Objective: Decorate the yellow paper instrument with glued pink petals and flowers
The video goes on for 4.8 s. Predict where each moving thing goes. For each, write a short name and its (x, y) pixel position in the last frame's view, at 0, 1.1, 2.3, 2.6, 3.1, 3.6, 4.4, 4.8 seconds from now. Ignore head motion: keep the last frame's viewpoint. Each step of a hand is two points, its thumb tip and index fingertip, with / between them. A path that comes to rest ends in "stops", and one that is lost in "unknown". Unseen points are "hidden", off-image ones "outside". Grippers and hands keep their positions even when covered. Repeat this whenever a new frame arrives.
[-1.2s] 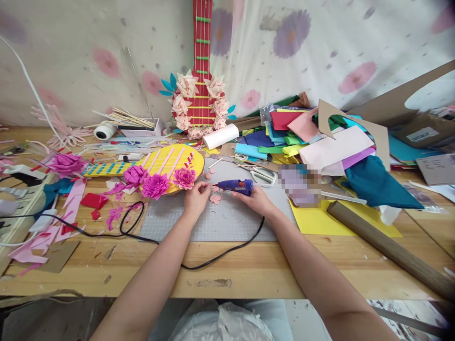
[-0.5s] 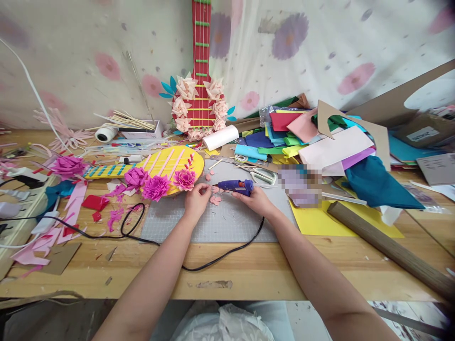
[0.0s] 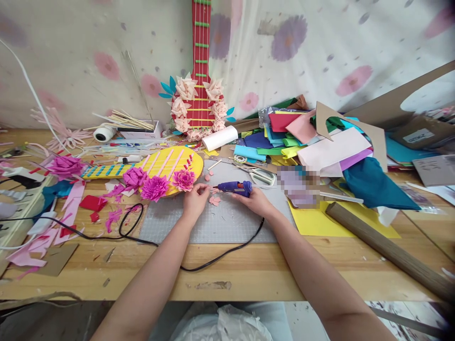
blue hot glue gun: (237, 188) (246, 178) stops
yellow paper instrument: (167, 170) (167, 170) (161, 162) (162, 161) stops
small pink paper petal: (213, 189) (179, 168) (197, 179) (200, 178) (204, 180) (215, 177) (208, 178) (198, 184)
left hand: (209, 188)/(208, 189) (179, 167)/(172, 157) (193, 175)/(193, 157) (198, 180)/(199, 163) (199, 180)/(208, 166) (186, 162)/(187, 161) (192, 186)/(194, 188) (187, 182)/(188, 184)
right hand: (232, 195)/(231, 192) (217, 195)/(225, 192) (199, 179)/(203, 172) (200, 179)/(207, 172) (206, 183)/(208, 174) (216, 173)/(225, 168) (212, 177)/(222, 174) (199, 182)/(209, 180)

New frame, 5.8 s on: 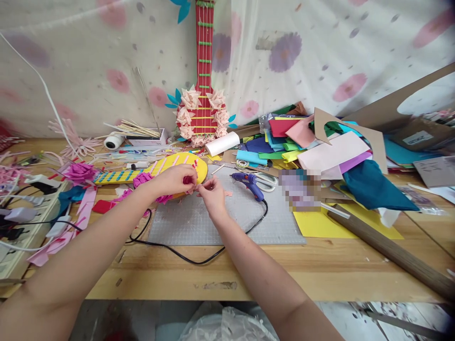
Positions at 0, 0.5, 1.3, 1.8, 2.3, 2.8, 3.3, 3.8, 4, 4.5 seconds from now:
blue hot glue gun: (248, 181) (248, 181) (248, 181) (248, 181) (248, 181) (247, 181) (245, 180) (245, 185) (243, 189) (241, 192)
left hand: (194, 186)/(196, 186) (192, 187)/(192, 188) (192, 186)/(194, 187) (186, 173)/(194, 167) (219, 197)/(222, 195) (220, 193)/(217, 192) (218, 192)/(218, 193) (215, 191)/(216, 185) (216, 191)/(215, 186) (217, 192)/(214, 189)
right hand: (197, 185)/(204, 186) (201, 191)/(203, 187) (195, 189)/(199, 184) (211, 189)/(216, 182) (234, 197)/(232, 200) (252, 189)/(258, 200) (241, 186)/(247, 187) (243, 193)/(244, 193) (239, 197)/(240, 196) (238, 198)/(239, 195)

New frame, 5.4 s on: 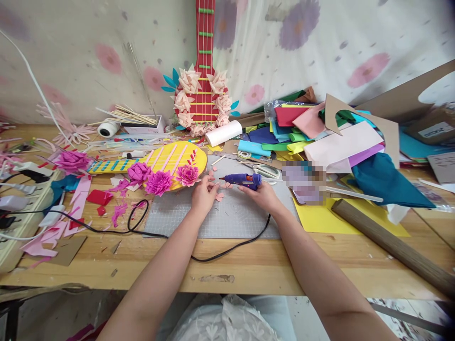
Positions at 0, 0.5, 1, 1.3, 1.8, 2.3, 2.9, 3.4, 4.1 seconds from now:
blue hot glue gun: (244, 180) (243, 168) stops
small pink paper petal: (216, 185) (225, 181) (228, 182) (224, 183) (226, 173) (212, 174) (199, 175) (198, 174) (196, 176)
left hand: (219, 184)/(216, 181) (228, 178)/(224, 179) (225, 175)/(225, 174) (223, 176)/(222, 176) (219, 187)/(219, 175) (197, 170)/(193, 146) (193, 171)/(187, 148) stops
right hand: (239, 186)/(240, 184) (237, 172)/(244, 175) (231, 180)/(234, 178) (223, 175)/(225, 179) (226, 167)/(230, 169) (215, 173)/(218, 170) (201, 176)/(206, 170) (198, 173)/(203, 169) (196, 177)/(199, 168)

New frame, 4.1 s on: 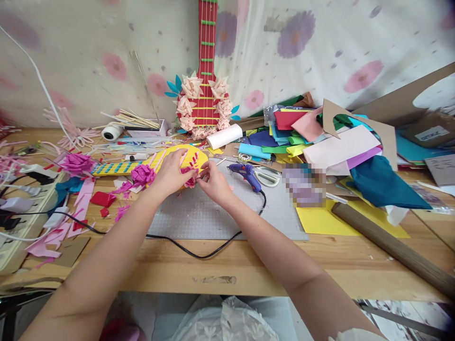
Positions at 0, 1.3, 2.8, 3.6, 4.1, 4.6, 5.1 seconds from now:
small pink paper petal: hidden hidden (224, 189) (226, 190) (226, 189) (216, 177) (217, 174)
left hand: (194, 171)/(189, 151) (189, 171)/(192, 160) (223, 192)/(224, 185) (224, 192)/(227, 185) (222, 188)/(223, 188) (215, 180)/(214, 179) (218, 175)/(216, 174)
right hand: (198, 179)/(201, 170) (213, 187)/(214, 185) (229, 194)/(230, 184) (233, 192)/(229, 175) (234, 191)/(232, 187) (246, 181)/(253, 177) (243, 176)/(243, 177)

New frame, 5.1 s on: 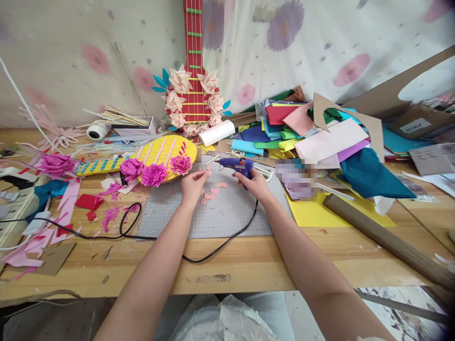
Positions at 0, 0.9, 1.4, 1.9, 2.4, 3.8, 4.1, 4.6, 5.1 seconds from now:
blue hot glue gun: (238, 166) (234, 174) (233, 172) (239, 166) stops
yellow paper instrument: (163, 157) (163, 157) (163, 157) (163, 157) (163, 157) (163, 157) (148, 157) (154, 154) (156, 154)
small pink paper petal: (209, 171) (207, 173) (206, 172) (208, 172) (210, 171) (196, 168) (201, 173) (184, 183) (178, 181)
left hand: (210, 172)/(208, 172) (207, 173)/(206, 173) (207, 174)/(206, 173) (208, 173)/(207, 173) (211, 172)/(209, 172) (198, 169)/(197, 172) (191, 176)/(185, 156) (179, 170)/(185, 149) (180, 167)/(188, 151)
right hand: (235, 173)/(236, 174) (229, 180)/(231, 177) (228, 179)/(230, 175) (234, 171)/(238, 171) (232, 168)/(240, 168) (195, 167)/(199, 168) (203, 167)/(209, 167) (182, 181)/(196, 179) (179, 182)/(180, 180)

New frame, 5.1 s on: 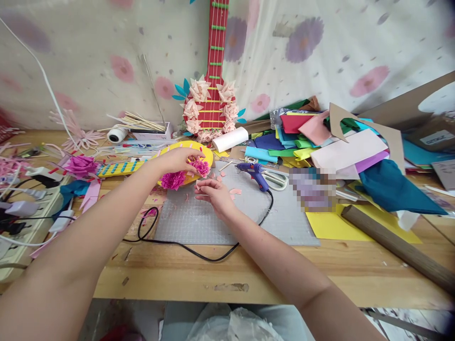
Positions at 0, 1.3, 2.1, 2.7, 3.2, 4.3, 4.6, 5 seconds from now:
small pink paper petal: (198, 186) (195, 182) (186, 176) (171, 175) (183, 172) hidden hidden hidden
left hand: (198, 172)/(205, 156) (185, 165)/(183, 156) (188, 176)/(183, 176) (173, 175)/(169, 173) (180, 175)/(177, 168) (191, 178)/(188, 172) stops
right hand: (198, 187)/(199, 185) (201, 189)/(194, 183) (198, 177)/(190, 174) (188, 178)/(183, 159) (195, 170)/(193, 159) (195, 173)/(195, 162) stops

